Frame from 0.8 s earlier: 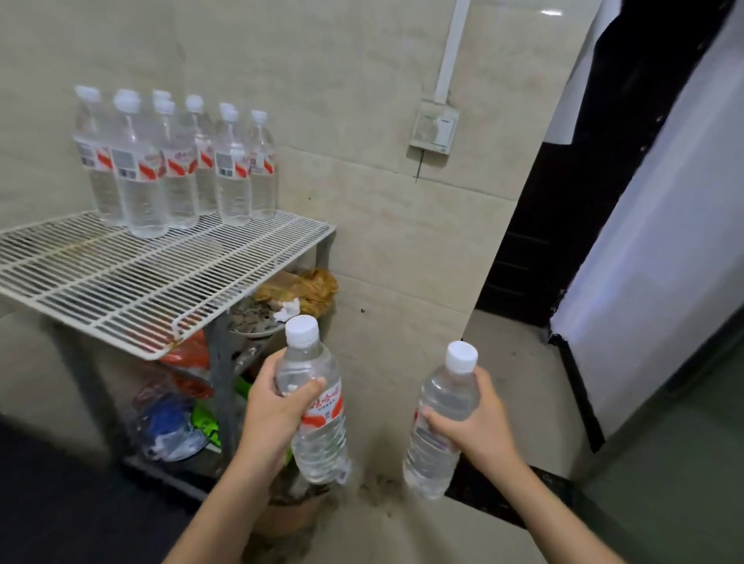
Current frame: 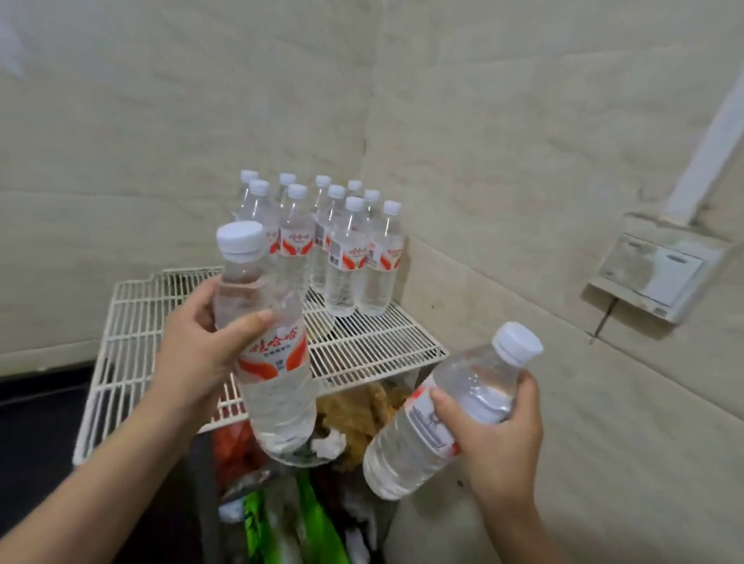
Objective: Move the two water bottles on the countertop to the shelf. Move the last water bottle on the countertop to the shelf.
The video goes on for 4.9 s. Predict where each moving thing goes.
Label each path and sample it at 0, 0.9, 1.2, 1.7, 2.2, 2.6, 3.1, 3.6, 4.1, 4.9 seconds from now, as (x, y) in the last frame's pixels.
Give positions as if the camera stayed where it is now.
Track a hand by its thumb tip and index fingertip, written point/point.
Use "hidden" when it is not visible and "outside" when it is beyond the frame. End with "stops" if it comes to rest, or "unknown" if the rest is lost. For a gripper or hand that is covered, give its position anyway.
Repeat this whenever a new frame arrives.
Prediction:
clear water bottle with red label: (267, 347) (262, 257) stops
clear water bottle with red label: (448, 415) (315, 261) stops
left hand: (273, 323)/(264, 276) (274, 232)/(255, 209) (280, 241)/(256, 212) (261, 280)/(231, 250) outside unknown
right hand: (429, 400)/(476, 360) (286, 235)/(328, 215) (292, 229)/(325, 211) (304, 313)/(323, 281) (150, 486)/(156, 443) outside unknown

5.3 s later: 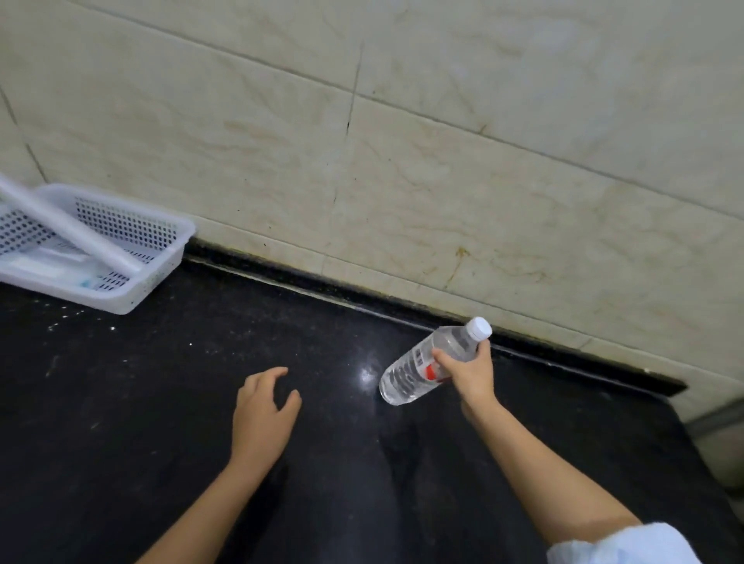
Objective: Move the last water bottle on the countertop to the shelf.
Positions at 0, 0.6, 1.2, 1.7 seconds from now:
clear water bottle with red label: (430, 364) outside hidden hidden
left hand: (293, 387)/(285, 365) (645, 516)/(636, 476) outside outside
right hand: (431, 352)/(458, 334) outside unknown

